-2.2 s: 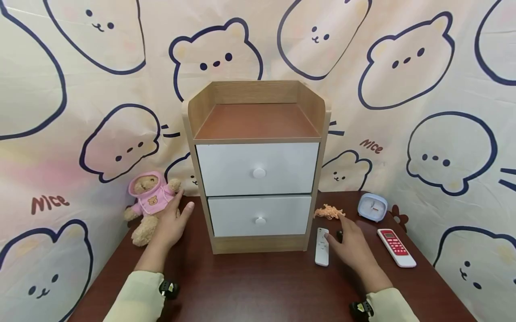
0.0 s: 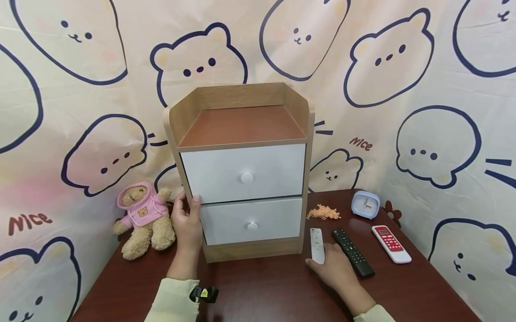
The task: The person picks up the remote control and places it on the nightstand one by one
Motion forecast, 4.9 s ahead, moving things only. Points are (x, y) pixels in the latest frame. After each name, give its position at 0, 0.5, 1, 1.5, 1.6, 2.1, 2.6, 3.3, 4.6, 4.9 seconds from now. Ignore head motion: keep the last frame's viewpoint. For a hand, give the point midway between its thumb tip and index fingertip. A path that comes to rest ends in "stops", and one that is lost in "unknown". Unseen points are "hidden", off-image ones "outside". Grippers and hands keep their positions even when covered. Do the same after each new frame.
small white remote control: (317, 246) (316, 244) (320, 240) (329, 228) (330, 224) (338, 200) (340, 170) (289, 144) (210, 122) (201, 124)
right hand: (311, 254) (315, 256) (319, 252) (328, 239) (329, 236) (336, 216) (339, 190) (288, 162) (207, 133) (197, 136)

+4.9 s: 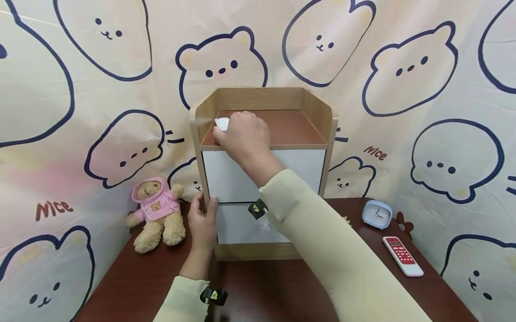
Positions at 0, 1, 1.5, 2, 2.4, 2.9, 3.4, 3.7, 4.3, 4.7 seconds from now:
black remote control: (372, 252) (372, 252) (372, 252) (372, 252) (366, 254) (366, 257) (365, 255) (359, 248) (372, 212) (336, 168)
right hand: (220, 135) (231, 157) (283, 236) (336, 249) (360, 263) (362, 273) (361, 269) (359, 260) (368, 231) (335, 189)

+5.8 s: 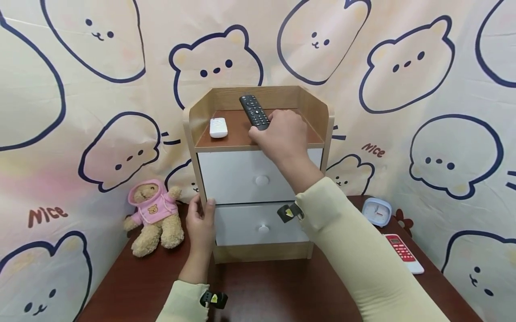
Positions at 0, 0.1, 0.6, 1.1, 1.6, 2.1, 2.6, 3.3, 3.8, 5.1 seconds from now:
black remote control: (256, 114) (255, 113) (248, 118) (246, 123) (246, 123) (248, 126) stops
red and white remote control: (404, 253) (404, 253) (404, 253) (404, 253) (404, 253) (404, 253) (404, 253) (404, 253) (404, 254) (390, 245)
right hand: (256, 128) (255, 128) (248, 130) (247, 133) (247, 134) (248, 129) (290, 208) (360, 251) (403, 262) (393, 256)

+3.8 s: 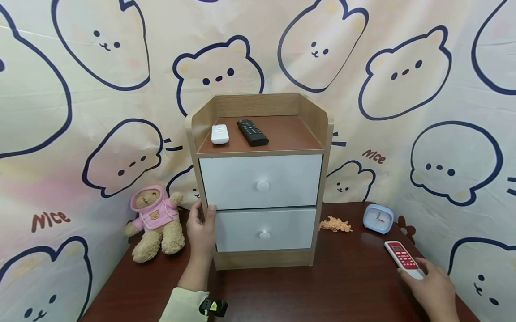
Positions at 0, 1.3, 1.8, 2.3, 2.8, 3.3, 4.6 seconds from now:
red and white remote control: (405, 259) (390, 250) (377, 217) (358, 176) (309, 131) (287, 122) (283, 131)
right hand: (405, 268) (395, 262) (381, 228) (360, 194) (312, 147) (285, 134) (281, 138)

